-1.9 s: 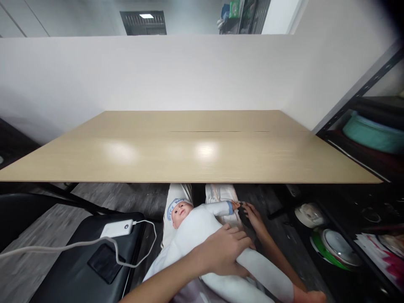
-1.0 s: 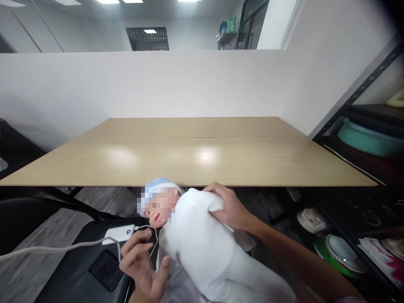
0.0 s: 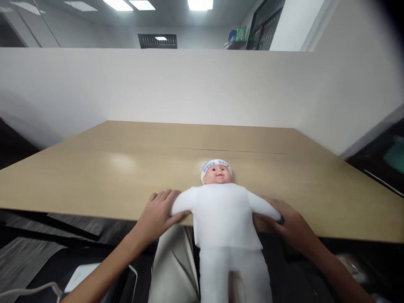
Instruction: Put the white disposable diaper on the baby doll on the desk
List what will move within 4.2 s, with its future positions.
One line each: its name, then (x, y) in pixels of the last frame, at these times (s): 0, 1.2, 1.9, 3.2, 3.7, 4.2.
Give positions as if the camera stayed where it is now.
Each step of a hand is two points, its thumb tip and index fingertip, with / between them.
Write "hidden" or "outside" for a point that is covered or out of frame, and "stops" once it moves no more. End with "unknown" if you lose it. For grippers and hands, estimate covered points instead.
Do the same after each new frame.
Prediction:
baby doll in white outfit: (226, 231) (209, 144) stops
white disposable diaper: (235, 247) (235, 247) (235, 247) (235, 247) (236, 263) (228, 248)
left hand: (187, 210)/(183, 196) (182, 144)/(180, 139) (174, 140)/(175, 142) (184, 186)/(192, 184) (232, 257)/(233, 264) (225, 288)/(221, 257)
right hand: (262, 212)/(257, 198) (234, 146)/(236, 141) (245, 146)/(243, 146) (250, 202)/(249, 195) (248, 256)/(246, 255) (238, 288)/(242, 253)

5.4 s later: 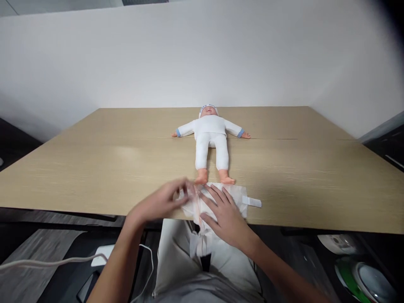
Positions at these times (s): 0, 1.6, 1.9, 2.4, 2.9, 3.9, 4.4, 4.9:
baby doll in white outfit: (210, 132) (206, 124) (209, 126) (209, 136) stops
white disposable diaper: (211, 212) (209, 160) (210, 162) (210, 162) (210, 162) (210, 137) (210, 137) (212, 143)
left hand: (189, 197)/(195, 193) (223, 121)/(226, 110) (224, 141)/(229, 129) (192, 173)/(202, 162) (194, 166)/(205, 165) (203, 122)/(203, 126) (200, 121)/(198, 120) (223, 132)/(220, 128)
right hand: (202, 214)/(197, 193) (209, 133)/(207, 139) (217, 147)/(221, 132) (237, 165)/(226, 162) (233, 164)/(222, 158) (221, 125)/(221, 130) (225, 130)/(226, 132) (231, 142)/(236, 142)

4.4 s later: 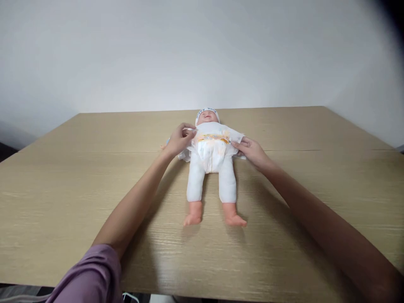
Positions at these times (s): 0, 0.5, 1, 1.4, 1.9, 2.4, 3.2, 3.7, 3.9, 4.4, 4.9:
white disposable diaper: (211, 152) (214, 159) (214, 160) (211, 159) (203, 159) (204, 160) (204, 163) (204, 164) (206, 161) stops
left hand: (198, 132)/(196, 131) (230, 147)/(225, 141) (227, 153)/(224, 141) (215, 149)/(217, 136) (180, 157)/(179, 159) (181, 158)/(179, 155) (184, 157)/(178, 155) (178, 148)/(175, 149) (177, 143)/(174, 143) (192, 133)/(189, 132) (182, 138)/(179, 137)
right hand: (231, 144)/(232, 144) (239, 156)/(245, 156) (229, 139)/(234, 146) (221, 153)/(215, 141) (203, 150)/(198, 148) (192, 151)/(193, 148) (190, 152)/(191, 149) (190, 152)/(192, 150) (191, 145)/(194, 144) (196, 145)/(200, 144) unknown

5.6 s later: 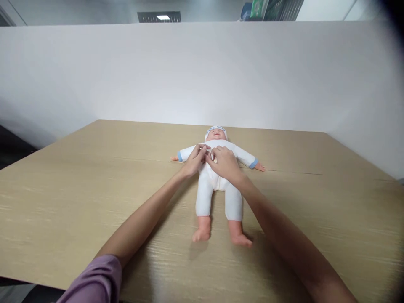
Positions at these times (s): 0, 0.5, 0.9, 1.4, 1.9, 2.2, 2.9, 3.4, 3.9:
left hand: (209, 148)/(210, 150) (206, 158)/(202, 154) (218, 192)/(214, 195) (216, 189)/(210, 192) (216, 188)/(212, 187) (216, 186)/(209, 179) (214, 183)/(213, 179) (211, 181)/(208, 180) (197, 162)/(193, 150)
right hand: (207, 156)/(212, 160) (216, 157)/(217, 152) (225, 195)/(224, 192) (224, 194)/(223, 190) (221, 194)/(225, 188) (225, 188)/(233, 182) (229, 186)/(228, 187) (232, 186)/(231, 188) (242, 165)/(246, 152)

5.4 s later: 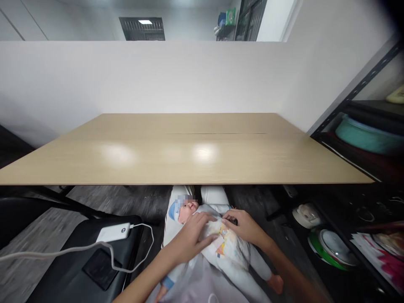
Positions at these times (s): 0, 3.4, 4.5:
left hand: (215, 240)/(216, 225) (245, 276)/(244, 249) (169, 235)/(159, 217)
right hand: (224, 219)/(223, 223) (241, 194)/(231, 193) (226, 198)/(216, 184)

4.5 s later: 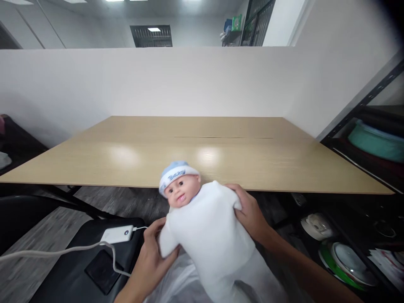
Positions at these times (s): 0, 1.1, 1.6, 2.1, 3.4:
baby doll in white outfit: (216, 240) (209, 153) (205, 131) (204, 129) (203, 119)
left hand: (173, 242)/(164, 222) (187, 153)/(182, 150) (186, 133)/(182, 129) (184, 133)/(180, 129) (186, 152)/(189, 151)
right hand: (232, 205)/(222, 190) (229, 153)/(230, 151) (224, 135)/(225, 131) (224, 133)/(226, 129) (231, 172)/(226, 168)

